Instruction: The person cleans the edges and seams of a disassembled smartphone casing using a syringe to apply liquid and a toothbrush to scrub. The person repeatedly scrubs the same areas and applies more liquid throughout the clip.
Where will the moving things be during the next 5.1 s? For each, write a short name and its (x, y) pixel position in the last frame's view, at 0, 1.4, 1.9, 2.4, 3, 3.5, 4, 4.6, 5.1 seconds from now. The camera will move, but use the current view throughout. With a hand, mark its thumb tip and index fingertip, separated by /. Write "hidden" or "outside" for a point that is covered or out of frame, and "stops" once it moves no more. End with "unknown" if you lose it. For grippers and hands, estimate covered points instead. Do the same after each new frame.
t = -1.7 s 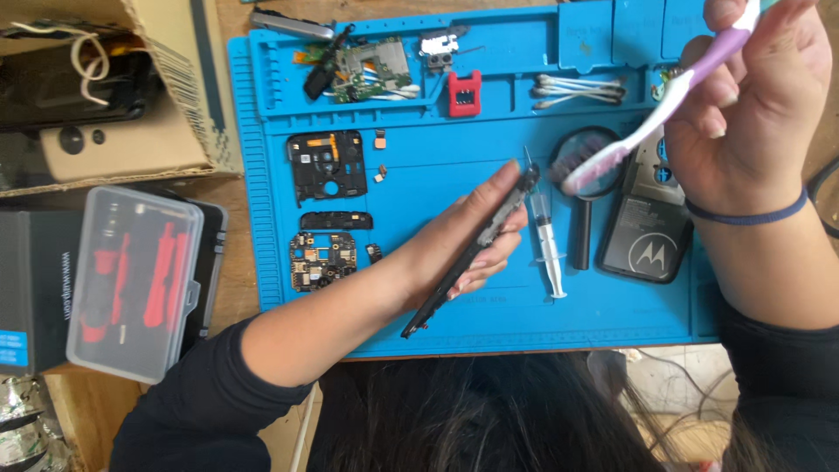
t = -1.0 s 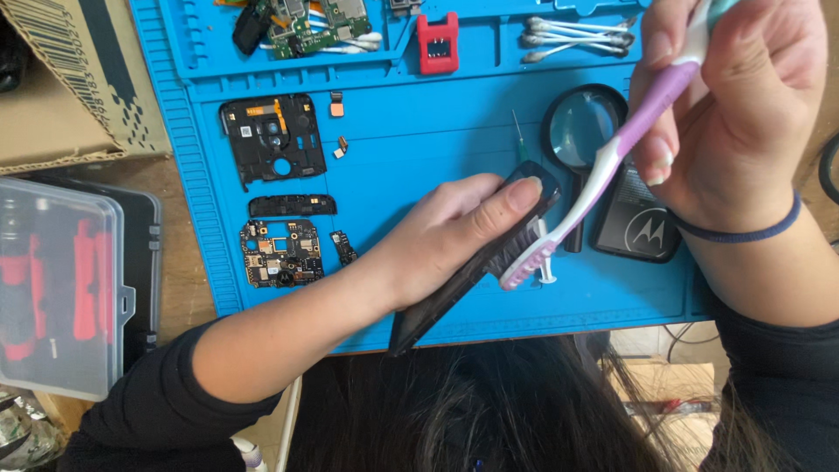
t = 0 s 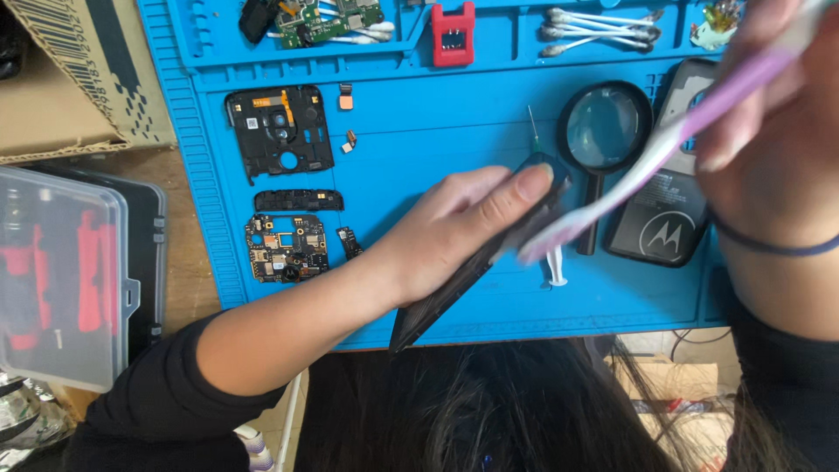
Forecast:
purple and white toothbrush: (684, 125) (704, 152) (736, 76) (701, 83) (705, 98) (702, 113) (672, 94) (664, 114) (646, 132)
left hand: (534, 182)/(535, 237) (542, 185)/(519, 240) (544, 181)/(521, 237) (547, 183)/(512, 235) (543, 192)/(564, 247) (549, 189)/(545, 257) (540, 169)/(538, 253) (544, 182)/(561, 245) (545, 185)/(543, 249)
right hand: (826, 43)/(743, 32) outside/(774, 57) outside outside/(787, 5) outside outside (769, 26)/outside (745, 64)/outside (709, 88)/(706, 20)

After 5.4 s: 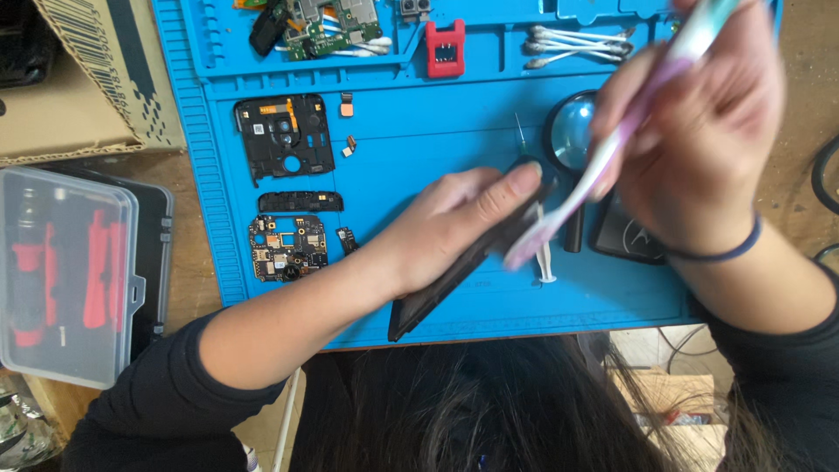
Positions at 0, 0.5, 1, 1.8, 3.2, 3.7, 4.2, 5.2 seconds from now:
black smartphone body: (469, 260) (471, 263) (469, 267) (479, 273) (474, 282) (476, 274) (473, 263) (476, 259)
purple and white toothbrush: (624, 128) (622, 152) (617, 144) (594, 153) (592, 147) (595, 136) (605, 128) (630, 110)
left hand: (529, 174)/(523, 229) (530, 175)/(520, 231) (524, 174)/(512, 258) (513, 182)/(518, 270) (524, 194)/(512, 269) (518, 191)/(491, 270) (514, 177)/(489, 251) (515, 179)/(504, 265)
right hand: (678, 76)/(673, 18) (673, 87)/(690, 43) (673, 74)/(693, 31) (638, 86)/(646, 41) (645, 88)/(619, 135) (622, 94)/(640, 120) unknown

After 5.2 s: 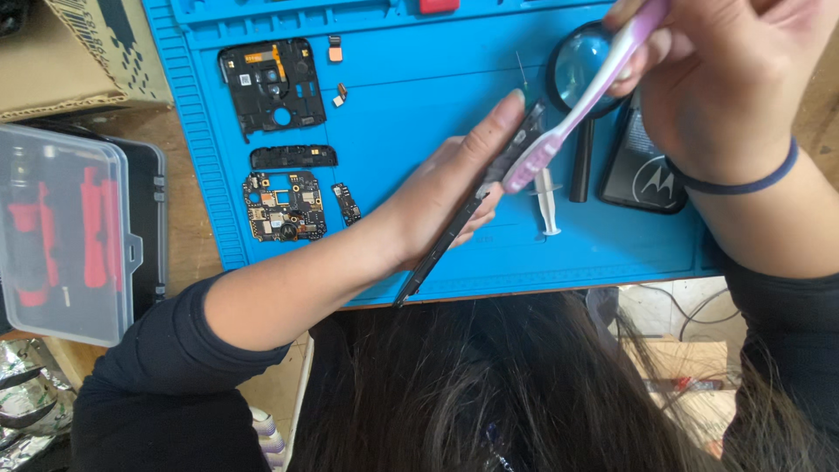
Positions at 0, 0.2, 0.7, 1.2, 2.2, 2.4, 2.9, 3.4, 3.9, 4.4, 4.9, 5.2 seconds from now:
black smartphone body: (472, 202) (473, 212) (470, 205) (475, 212) (471, 218) (471, 213) (472, 219) (474, 226) (471, 212) (443, 166) (440, 164) (429, 156)
purple and white toothbrush: (640, 29) (628, 59) (640, 34) (661, 32) (644, 47) (669, 24) (650, 52) (624, 85) outside outside (608, 59) (535, 81)
left hand: (511, 109)/(503, 210) (519, 118)/(515, 215) (509, 114)/(514, 214) (520, 121)/(522, 220) (517, 114)/(505, 210) (517, 116)/(509, 202) (519, 117)/(502, 215) (523, 120)/(524, 217) (523, 111)/(501, 191) (446, 55)/(454, 145) (438, 55)/(446, 147) (410, 44)/(448, 131)
right hand: outside/(652, 47) (662, 5)/(650, 47) outside/(660, 55) outside/(692, 39) outside/(684, 15) outside outside outside outside outside (624, 1)/outside (503, 127)/outside

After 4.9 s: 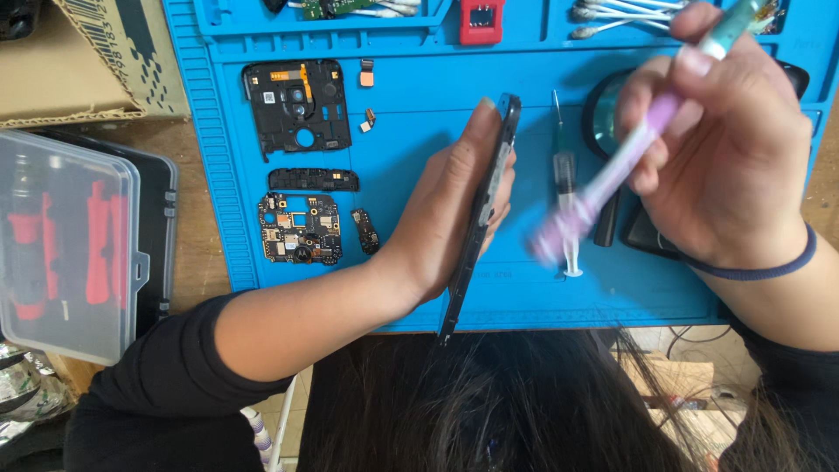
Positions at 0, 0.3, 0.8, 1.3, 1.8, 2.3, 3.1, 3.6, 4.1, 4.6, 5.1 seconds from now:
black smartphone body: (477, 219) (467, 212) (457, 217) (462, 221) (457, 209) (508, 244) (522, 246) (523, 245) (502, 242) stops
purple and white toothbrush: (655, 118) (579, 135) (547, 149) (506, 149) stops
left hand: (488, 113)/(481, 198) (462, 102)/(486, 183) (458, 92)/(498, 178) (468, 97)/(502, 178) (446, 90)/(485, 166) (520, 159)/(519, 204) (538, 170)/(534, 211) (535, 171)/(539, 204) (505, 156)/(516, 206) (512, 162)/(524, 203) (515, 158)/(527, 201)
right hand: (683, 64)/(673, 31) (539, 176)/(623, 52) (509, 194)/(518, 136) (507, 188)/(506, 137) (528, 202)/(527, 179) (528, 262)/(537, 265) (538, 264)/(549, 277) (536, 266)/(550, 281) (545, 310)/(540, 280) (549, 308)/(534, 273) (541, 302)/(533, 273)

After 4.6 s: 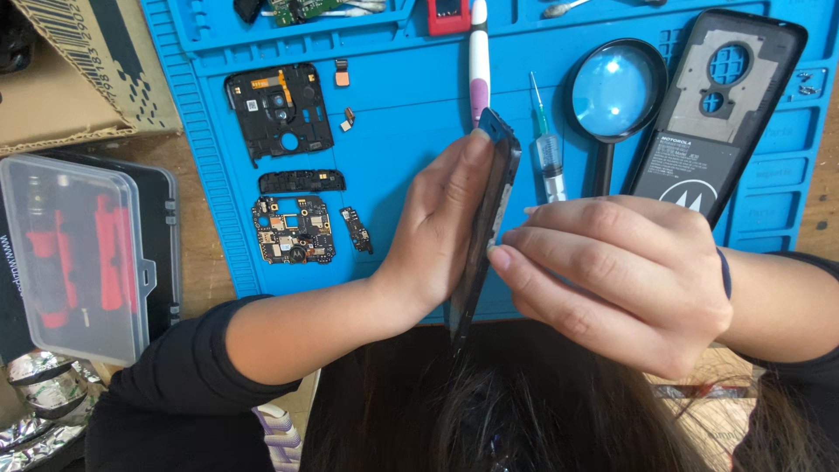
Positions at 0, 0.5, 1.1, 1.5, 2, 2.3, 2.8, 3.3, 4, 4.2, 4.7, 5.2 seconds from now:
black smartphone body: (482, 229) (480, 235) (484, 238) (485, 241) (484, 241) (486, 242) (485, 241) (485, 242) (484, 244) stops
left hand: (478, 146)/(501, 187) (481, 142)/(504, 186) (502, 145)/(532, 184) (507, 149)/(528, 195) (508, 146)/(538, 188) (510, 150)/(523, 200) (510, 147)/(532, 194) (510, 151)/(519, 201) (509, 151)/(527, 199) (513, 151)/(522, 205) (513, 151)/(524, 199) (524, 151)/(529, 211)
right hand: (517, 290)/(503, 256) (509, 285)/(502, 256) (540, 271)/(510, 251) (539, 276)/(510, 256) (544, 277)/(508, 251) (538, 278)/(512, 258) (555, 277)/(516, 249) (540, 274)/(517, 257) (547, 273)/(515, 255) (558, 275)/(516, 252) (539, 270)/(520, 257) (551, 276)/(522, 258)

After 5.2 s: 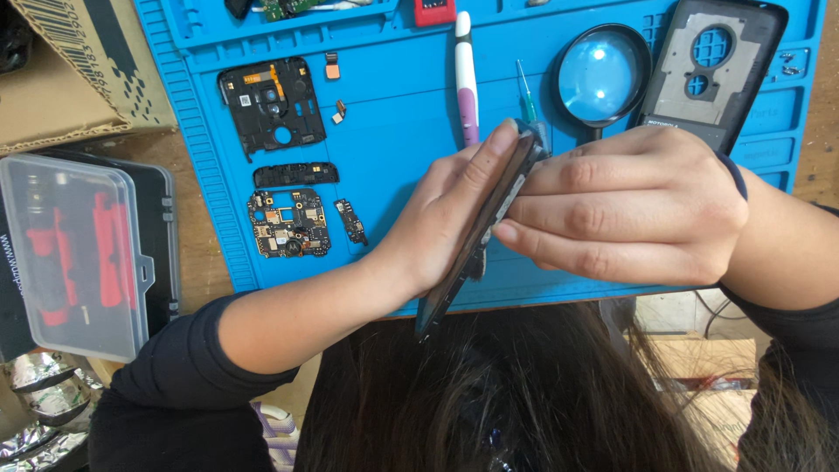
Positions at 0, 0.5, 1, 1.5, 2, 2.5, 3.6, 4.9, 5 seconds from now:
right hand: (536, 252)/(509, 237) (540, 251)/(507, 240) (548, 252)/(508, 238) (539, 260)/(510, 244) (532, 260)/(504, 249) (532, 267)/(503, 251) (532, 266)/(501, 249) (541, 250)/(534, 240) (539, 246)/(534, 238)

